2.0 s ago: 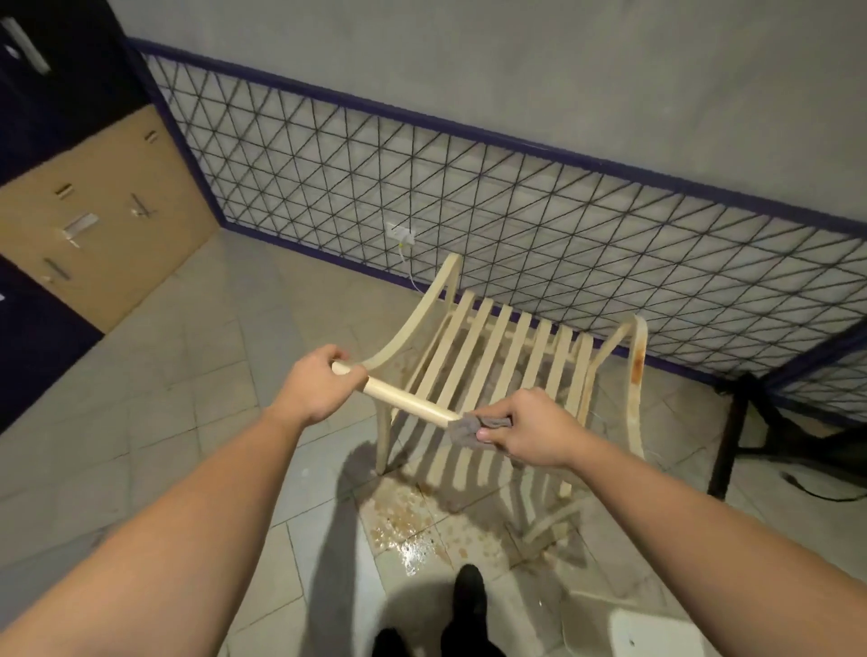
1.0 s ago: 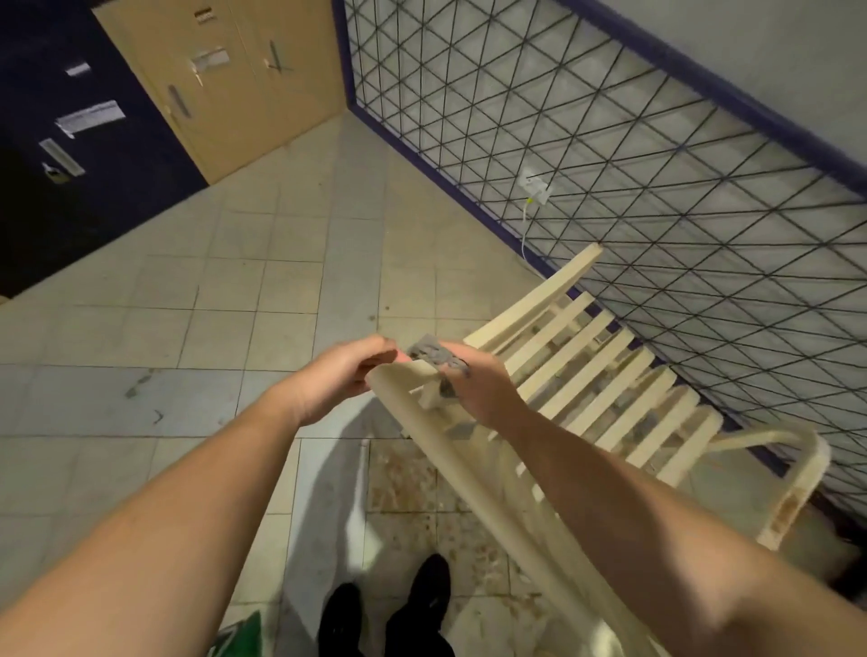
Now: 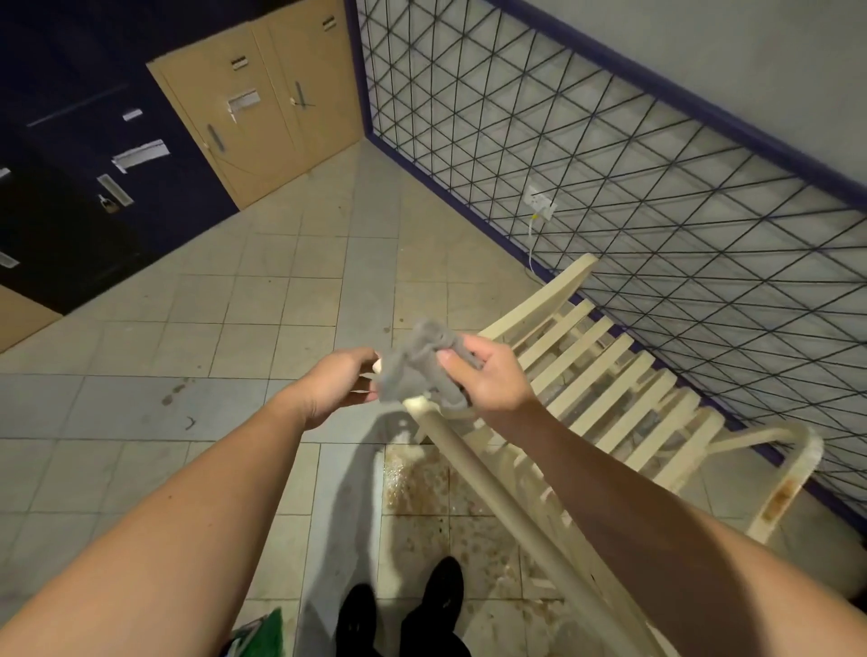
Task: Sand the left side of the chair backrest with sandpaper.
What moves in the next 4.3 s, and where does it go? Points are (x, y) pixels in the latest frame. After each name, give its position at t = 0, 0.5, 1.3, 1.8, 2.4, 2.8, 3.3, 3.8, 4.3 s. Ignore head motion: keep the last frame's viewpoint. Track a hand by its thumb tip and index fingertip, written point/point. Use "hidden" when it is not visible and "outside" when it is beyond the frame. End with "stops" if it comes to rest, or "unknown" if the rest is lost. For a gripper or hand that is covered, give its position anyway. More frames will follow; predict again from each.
cream slatted armchair: (569, 454) (561, 445) (534, 523) (570, 589) (567, 651) (532, 635) (536, 635) (546, 639) (517, 606)
gray sanding cloth: (420, 368) (402, 407) outside outside outside outside outside outside outside
left hand: (376, 361)/(389, 371) (377, 340)/(404, 345) (465, 454)/(482, 448) (585, 607)/(608, 594) (631, 643)/(618, 636) outside outside/(645, 639) outside/(642, 628) (508, 535)/(526, 521)
right hand: (442, 352)/(426, 359) (424, 439)/(386, 388) outside outside outside outside outside outside outside

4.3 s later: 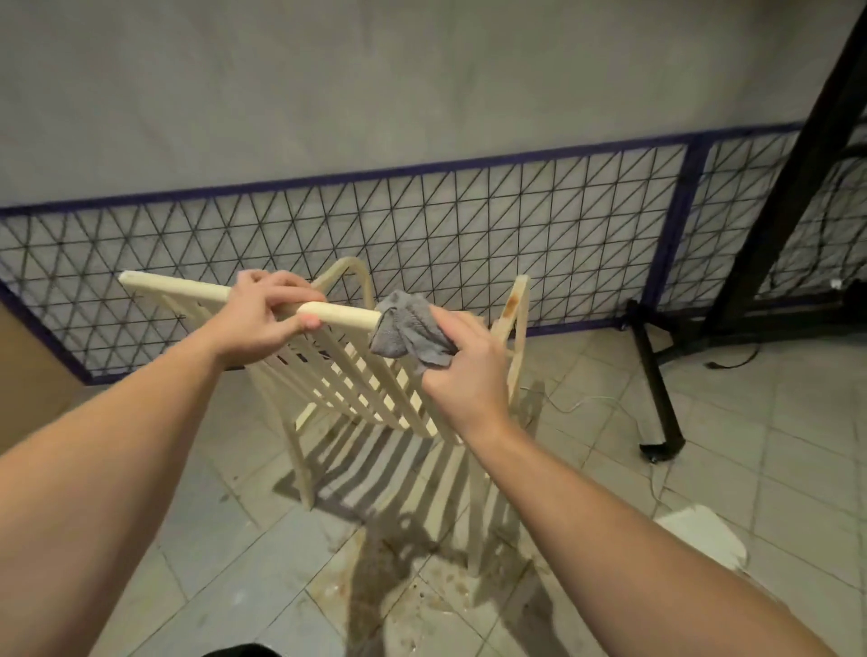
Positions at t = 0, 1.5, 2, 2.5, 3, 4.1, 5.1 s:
cream slatted armchair: (393, 379) (384, 382) (374, 386) (366, 391) (367, 384) (372, 394) (365, 390)
gray sanding cloth: (410, 331) (419, 413) (406, 396) (405, 425) (336, 342) (431, 410) (377, 393)
left hand: (327, 320)/(329, 303) (275, 321)/(259, 289) (265, 319)/(242, 292) (259, 316)/(243, 291) (253, 314)/(247, 295) (268, 366)/(274, 348) (311, 380)/(310, 368)
right hand: (418, 361)/(421, 307) (423, 409)/(418, 399) (404, 409)/(396, 384) (417, 438)/(394, 397) (358, 363)/(332, 337) (436, 432)/(422, 401) (389, 403)/(362, 406)

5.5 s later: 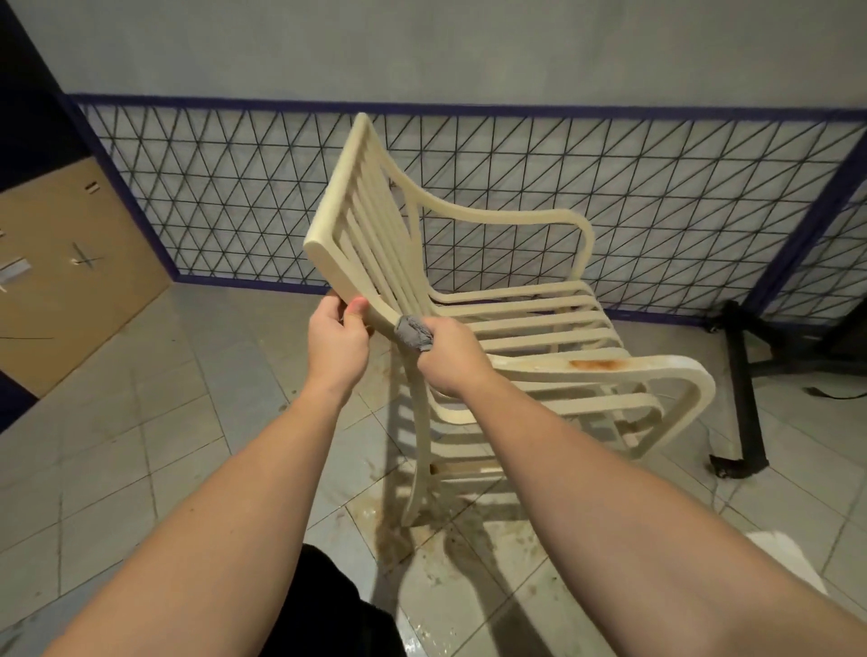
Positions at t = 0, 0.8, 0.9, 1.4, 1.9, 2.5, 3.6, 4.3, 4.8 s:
cream slatted armchair: (467, 325) (452, 326) (452, 326) (437, 329) (438, 332) (436, 334) (471, 326) stops
gray sanding cloth: (415, 333) (361, 285) (397, 318) (380, 319) (388, 320) (409, 334) (479, 331) (493, 363) (507, 352)
left hand: (357, 297)/(369, 296) (301, 219)/(317, 203) (302, 222)/(318, 206) (301, 220)/(321, 206) (301, 219)/(321, 206) (300, 218)/(320, 205) (407, 327)/(412, 323) (405, 330)/(412, 323) (438, 354)/(453, 366)
right hand: (431, 353)/(402, 334) (374, 310)/(351, 274) (416, 334)/(392, 306) (416, 351)/(376, 323) (405, 352)/(373, 324) (427, 359)/(412, 317) (494, 339)/(465, 322) (517, 393)/(484, 364) (530, 361)/(508, 347)

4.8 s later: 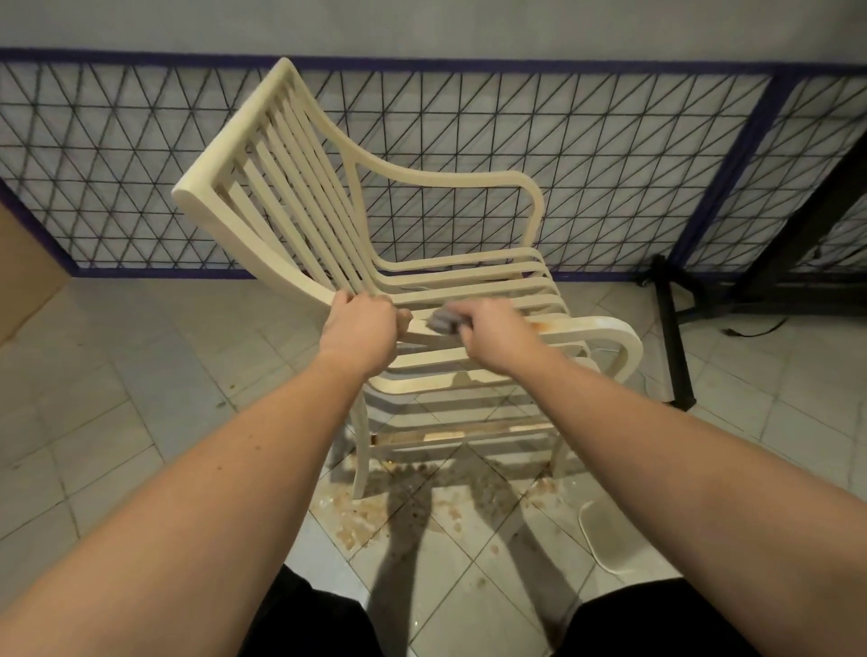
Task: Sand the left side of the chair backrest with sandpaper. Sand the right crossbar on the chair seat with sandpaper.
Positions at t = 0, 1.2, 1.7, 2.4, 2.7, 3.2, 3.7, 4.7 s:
cream slatted armchair: (406, 301) (424, 297) (421, 296) (424, 294) (409, 302) (374, 305) (381, 304) (415, 298)
gray sanding cloth: (447, 321) (500, 339) (530, 392) (498, 371) (495, 363) (310, 353) (447, 301) (590, 310)
left hand: (373, 330)/(389, 342) (415, 329)/(431, 346) (414, 330)/(428, 346) (419, 330)/(441, 332) (285, 154)/(296, 131) (179, 176)/(202, 159) (281, 219)/(290, 157) (388, 330)/(403, 315)
right hand: (471, 328)/(447, 316) (540, 356)/(504, 330) (543, 389)/(544, 362) (512, 351)/(518, 337) (509, 345)/(517, 338) (331, 326)/(327, 318) (451, 296)/(446, 265) (584, 276)/(572, 287)

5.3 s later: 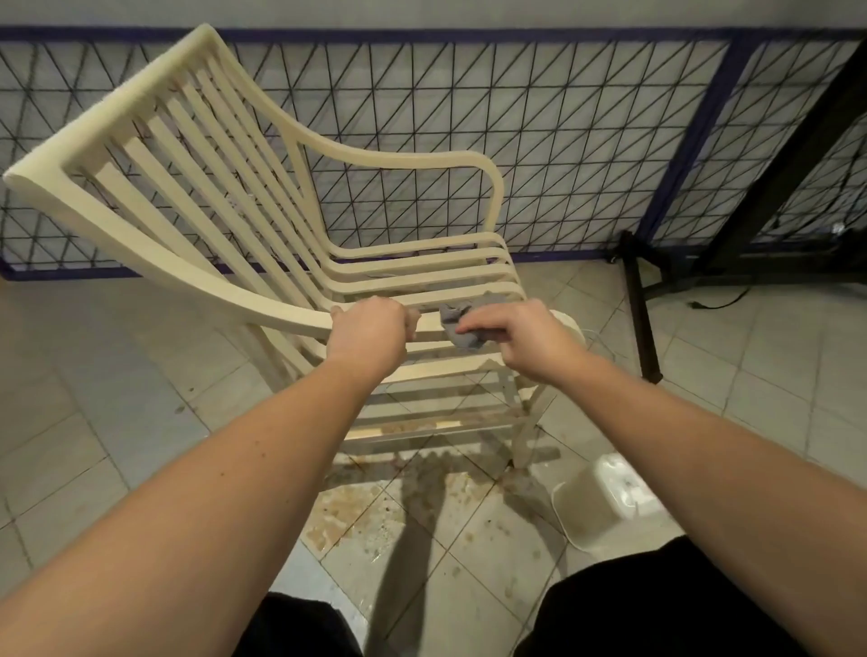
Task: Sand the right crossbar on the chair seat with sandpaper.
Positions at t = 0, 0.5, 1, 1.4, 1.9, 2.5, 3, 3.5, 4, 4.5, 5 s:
cream slatted armchair: (363, 291) (361, 289) (362, 282) (360, 283) (362, 280) (372, 282) (374, 283) (364, 284) (368, 283) (380, 283) (408, 289)
gray sanding cloth: (467, 324) (468, 334) (514, 264) (493, 322) (505, 330) (509, 324) (506, 326) (489, 317) (551, 365) (555, 333) (542, 328)
left hand: (376, 333)/(400, 345) (373, 333)/(399, 341) (415, 322)/(433, 333) (415, 321)/(435, 328) (417, 318)/(435, 332) (419, 320)/(439, 328) (415, 320)/(439, 326) (400, 327)/(452, 306) (413, 335)/(450, 306) (449, 326)/(434, 331) (515, 316)/(529, 312)
right hand: (504, 337)/(460, 326) (491, 353)/(456, 342) (522, 267)/(508, 244) (511, 347)/(472, 334) (524, 354)/(493, 329) (532, 354)/(511, 319) (507, 352)/(501, 318) (485, 335)/(482, 315) (558, 352)/(569, 342) (552, 342)/(547, 323) (537, 349)/(545, 320)

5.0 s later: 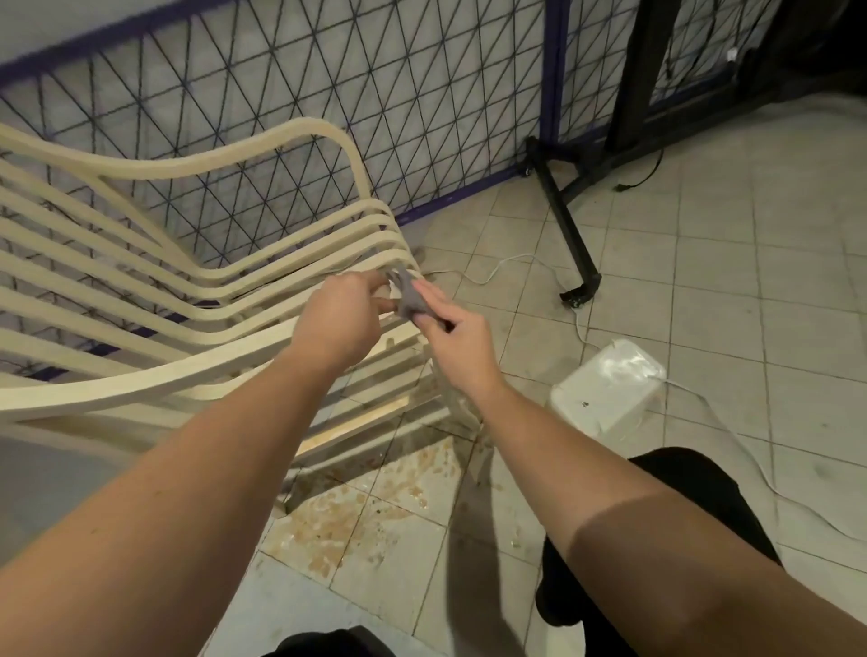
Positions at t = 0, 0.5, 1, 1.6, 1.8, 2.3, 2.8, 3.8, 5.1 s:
cream slatted armchair: (230, 318) (236, 314) (234, 321) (211, 325) (193, 320) (146, 340) (151, 349) (163, 350) (154, 371)
gray sanding cloth: (413, 297) (425, 302) (465, 385) (444, 367) (404, 369) (312, 367) (332, 445) (394, 489) (376, 442)
left hand: (372, 298)/(390, 286) (376, 298)/(385, 297) (371, 296)/(380, 312) (353, 306)/(360, 310) (305, 330)/(317, 328) (150, 385)/(189, 365) (157, 397)/(183, 366) (177, 394)/(182, 362) (190, 390)/(185, 362)
right hand: (416, 321)/(415, 286) (423, 321)/(436, 293) (464, 373)/(471, 368) (440, 353)/(433, 344) (397, 364)/(393, 343) (319, 377)/(300, 359) (343, 446)/(337, 423) (390, 481)/(394, 473) (368, 435)/(381, 449)

